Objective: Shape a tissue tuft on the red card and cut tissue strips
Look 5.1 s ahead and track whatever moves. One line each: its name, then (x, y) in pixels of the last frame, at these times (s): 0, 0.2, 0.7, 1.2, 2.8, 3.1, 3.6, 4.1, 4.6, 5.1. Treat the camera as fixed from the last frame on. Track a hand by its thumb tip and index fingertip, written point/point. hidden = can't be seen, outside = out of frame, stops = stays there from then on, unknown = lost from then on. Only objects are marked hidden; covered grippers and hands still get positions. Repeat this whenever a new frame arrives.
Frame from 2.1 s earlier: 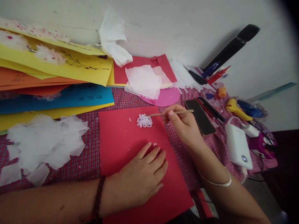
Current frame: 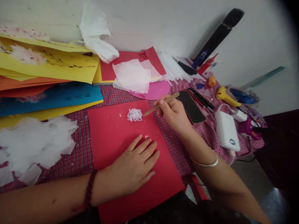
slim brownish tweezers: (162, 104) (160, 105) (159, 106) (159, 106) (231, 72) (220, 72) (168, 110) (161, 110) (163, 107) (158, 107)
left hand: (157, 171)/(159, 153) (157, 171)/(159, 153) (156, 171)/(160, 153) (157, 171)/(159, 153) (151, 165)/(160, 154) (156, 169)/(159, 155) stops
right hand: (159, 98)/(155, 107) (158, 99)/(154, 107) (156, 101)/(153, 109) (156, 103)/(152, 109) (227, 68)/(220, 74) (224, 64)/(216, 76) (163, 108)/(154, 114) (158, 107)/(152, 113) (161, 104)/(155, 109) (157, 104)/(151, 110)

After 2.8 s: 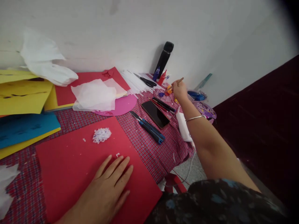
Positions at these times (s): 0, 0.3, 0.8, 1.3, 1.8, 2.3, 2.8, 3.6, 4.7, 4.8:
slim brownish tweezers: (176, 83) (169, 84) (122, 128) (121, 127) (123, 124) (118, 125) (119, 125) (119, 122) (119, 120) (117, 120)
left hand: (126, 186)/(133, 169) (131, 188)/(133, 170) stops
right hand: (173, 81)/(171, 86) (170, 79)/(168, 88) (116, 127)/(113, 133) (117, 126)/(115, 132) (119, 122)/(117, 127) (115, 123)/(113, 128) (115, 122)/(113, 128) (115, 120)/(114, 125) (113, 117)/(120, 120) (113, 116)/(118, 120)

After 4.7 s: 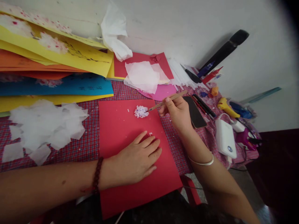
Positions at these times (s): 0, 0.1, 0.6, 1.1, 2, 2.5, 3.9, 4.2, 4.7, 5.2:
slim brownish tweezers: (167, 101) (164, 101) (166, 102) (158, 108) (160, 107) (159, 108) (157, 110) (156, 110) (161, 108) (162, 108)
right hand: (165, 96)/(165, 102) (164, 95)/(163, 102) (164, 98)/(161, 101) (155, 106)/(153, 108) (157, 105)/(155, 107) (156, 106)/(154, 108) (154, 108)/(151, 110) (153, 108)/(151, 111) (158, 105)/(157, 107) (159, 105)/(157, 108)

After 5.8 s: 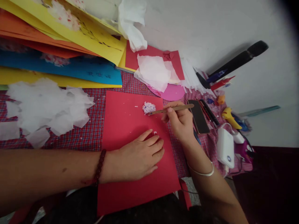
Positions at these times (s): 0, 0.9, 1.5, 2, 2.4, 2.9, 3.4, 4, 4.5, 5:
slim brownish tweezers: (171, 110) (187, 105) (192, 108) (189, 101) (188, 95) (189, 100) (183, 102) (179, 101) (175, 86) (166, 89)
left hand: (160, 166)/(163, 152) (85, 222)/outside (143, 192)/(120, 201) (170, 164)/(165, 162) (171, 172)/(177, 160) (171, 161)/(160, 160) (165, 161)/(159, 160) (165, 161)/(158, 160) (165, 162)/(159, 158) (166, 160)/(160, 157)
right hand: (169, 107)/(164, 109) (193, 98)/(181, 103) (200, 100)/(184, 108) (193, 96)/(179, 101) (199, 87)/(177, 95) (193, 95)/(181, 101) (183, 96)/(173, 102) (181, 95)/(169, 102) (178, 78)/(167, 87) (162, 86)/(158, 93)

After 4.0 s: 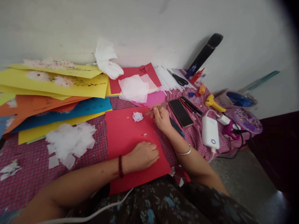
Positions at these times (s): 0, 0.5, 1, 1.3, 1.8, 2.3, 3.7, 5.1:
slim brownish tweezers: (155, 110) (146, 102) (143, 104) (142, 103) (145, 104) (141, 105) (154, 107) (217, 82)
right hand: (153, 106)/(149, 111) (143, 99)/(142, 104) (138, 104)/(139, 108) (137, 102)/(138, 106) (141, 100)/(141, 104) (137, 103)/(139, 108) (152, 105)/(150, 110) (212, 77)/(201, 81)

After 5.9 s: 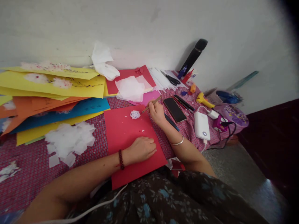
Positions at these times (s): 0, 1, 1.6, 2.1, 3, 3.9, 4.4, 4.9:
slim brownish tweezers: (151, 105) (151, 106) (149, 107) (150, 107) (147, 108) (141, 110) (144, 106) (144, 107)
right hand: (149, 102)/(148, 108) (149, 103)/(148, 109) (147, 103)/(146, 109) (148, 104)/(146, 109) (144, 107)/(141, 111) (137, 110)/(136, 114) (142, 106)/(139, 108) (140, 107)/(138, 109)

